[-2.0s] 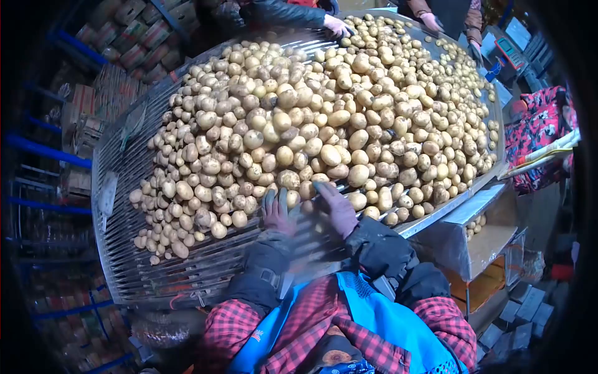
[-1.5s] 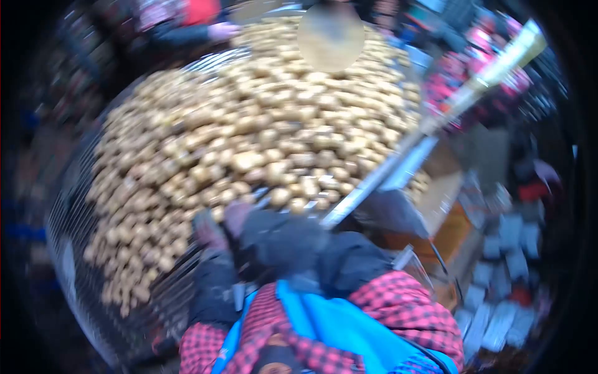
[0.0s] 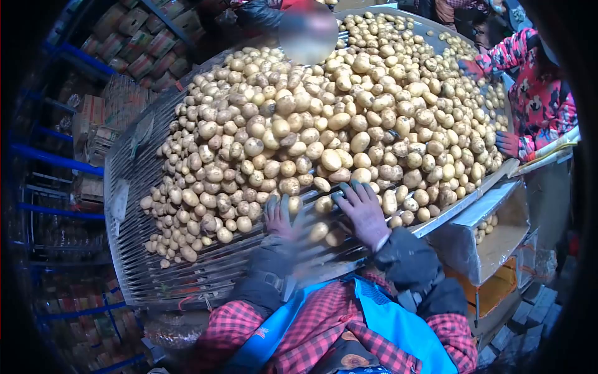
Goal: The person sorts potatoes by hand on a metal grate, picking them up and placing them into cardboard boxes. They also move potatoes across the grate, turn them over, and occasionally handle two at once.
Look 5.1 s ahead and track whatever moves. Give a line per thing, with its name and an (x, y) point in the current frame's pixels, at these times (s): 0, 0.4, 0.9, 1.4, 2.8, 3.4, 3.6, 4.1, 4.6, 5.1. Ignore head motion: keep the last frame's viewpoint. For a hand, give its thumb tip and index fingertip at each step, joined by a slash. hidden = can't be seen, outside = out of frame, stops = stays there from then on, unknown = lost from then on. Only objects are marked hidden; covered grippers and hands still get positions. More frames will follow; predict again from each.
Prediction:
round yellow potato: (335, 237) (335, 237) (354, 236) (396, 242) (491, 199) (455, 359) hidden hidden hidden hidden
left hand: (301, 213)/(285, 195) (307, 211)/(293, 198) (364, 259)/(368, 231) (358, 236)/(358, 225) (359, 213)/(356, 181) (358, 214)/(353, 185) (364, 220)/(354, 184) (382, 217)/(366, 180) (403, 150)/(401, 116) (391, 219)/(396, 177)
right hand: (351, 211)/(350, 193) (352, 230)/(360, 194) (356, 255)/(363, 223) (397, 259)/(411, 234) (505, 203)/(504, 187) (455, 366)/(455, 356) (480, 321)/(479, 315) (384, 195)/(392, 167) (428, 121)/(424, 107) (457, 152)/(467, 128)

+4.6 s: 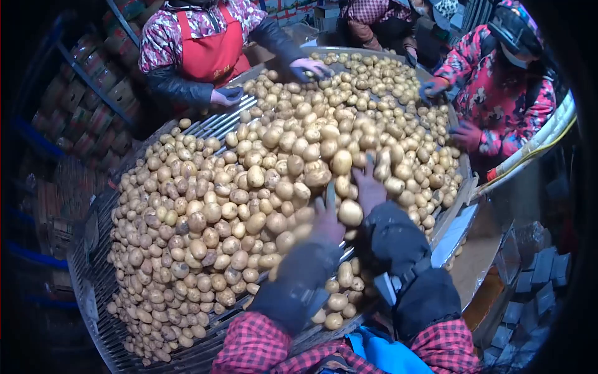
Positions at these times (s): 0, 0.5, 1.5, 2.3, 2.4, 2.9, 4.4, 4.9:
large blemished potato: hidden hidden hidden hidden (354, 189) (383, 256) hidden hidden
left hand: (339, 224)/(328, 189) (326, 324)/(323, 285) (283, 310)/(272, 292) stops
right hand: (362, 186)/(354, 170) (398, 222)/(407, 190) (354, 285)/(351, 257) (353, 199)/(354, 178) (351, 203)/(354, 177) (416, 232)/(375, 224) (426, 263)/(432, 247) (294, 206)/(291, 177)

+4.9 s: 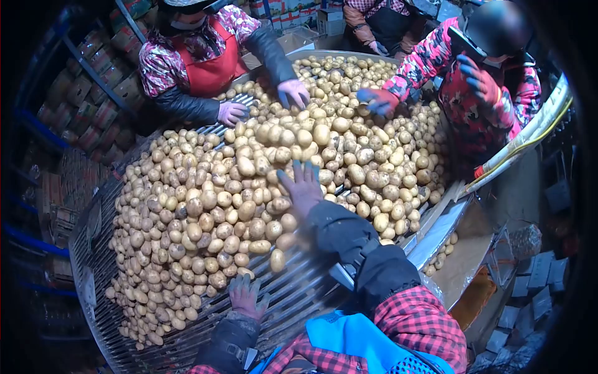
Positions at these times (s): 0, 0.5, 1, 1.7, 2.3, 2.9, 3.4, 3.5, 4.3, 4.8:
yellow potato: hidden (319, 137) (324, 150) (393, 270) (424, 279) hidden hidden hidden hidden hidden
yellow potato: hidden hidden hidden hidden hidden hidden (381, 235) (383, 240) (397, 268) hidden
right hand: (283, 197)/(281, 170) (303, 158)/(315, 134) (319, 162)/(327, 134) (386, 265)/(385, 253) (414, 282)/(429, 268) (353, 218)/(360, 202) (395, 223)/(381, 209) (397, 230)/(383, 213) (420, 261)/(396, 252) (421, 247)/(433, 235)

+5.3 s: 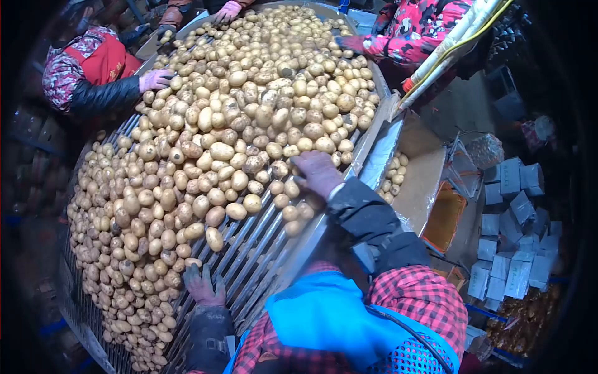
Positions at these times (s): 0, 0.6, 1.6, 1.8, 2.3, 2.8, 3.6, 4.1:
round yellow potato: hidden hidden hidden hidden hidden hidden (242, 123) (360, 240)
right hand: (298, 177)/(298, 165) (412, 234)/(381, 223) (447, 221)/(440, 212) (305, 179)/(308, 151) (206, 146)/(206, 115) (204, 142)/(203, 124) (255, 109)/(231, 110) (377, 234)/(357, 225)

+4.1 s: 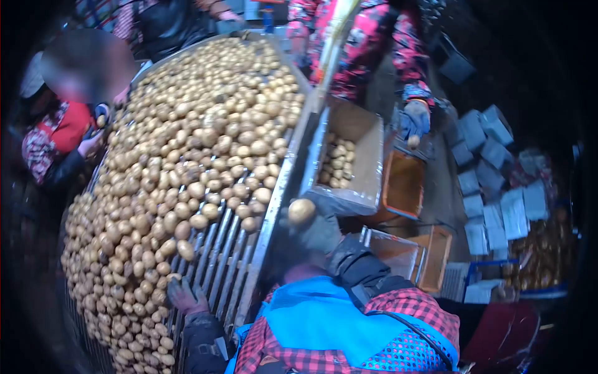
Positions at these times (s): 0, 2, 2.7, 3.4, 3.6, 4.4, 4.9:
oval potato: hidden (158, 207) (226, 202) hidden hidden hidden hidden
right hand: (313, 201)/(294, 199) (160, 187)/(148, 205) (230, 218)/(224, 186) (244, 206)/(237, 186) (190, 256)/(178, 253) (188, 222)/(183, 222) (256, 175)/(230, 185)

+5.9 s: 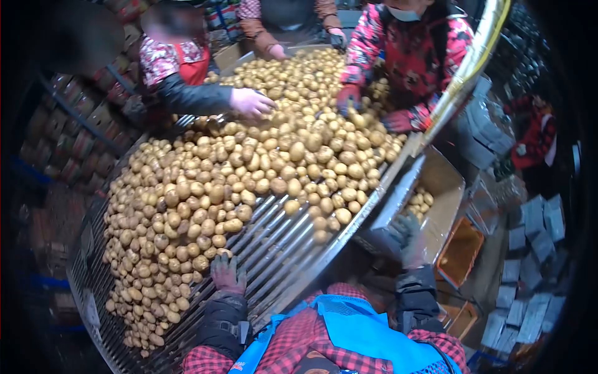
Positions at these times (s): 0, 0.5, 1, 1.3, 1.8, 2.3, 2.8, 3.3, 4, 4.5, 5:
oval yellow potato: hidden hidden hidden hidden hidden hidden hidden (304, 185) (358, 230) (398, 241) (440, 285)
oval brownish potato: hidden hidden hidden hidden hidden (302, 144) (308, 169) (318, 206) (366, 253) (396, 265) (429, 299)
right hand: (411, 218)/(405, 212) (295, 184)/(305, 158) (318, 234)/(315, 226) (311, 172)/(309, 162) (299, 131)/(307, 126) (298, 149)/(301, 139) (274, 161)/(274, 149) (318, 178)/(297, 188) (364, 233)/(349, 224) (406, 247)/(393, 239) (445, 288)/(437, 283)

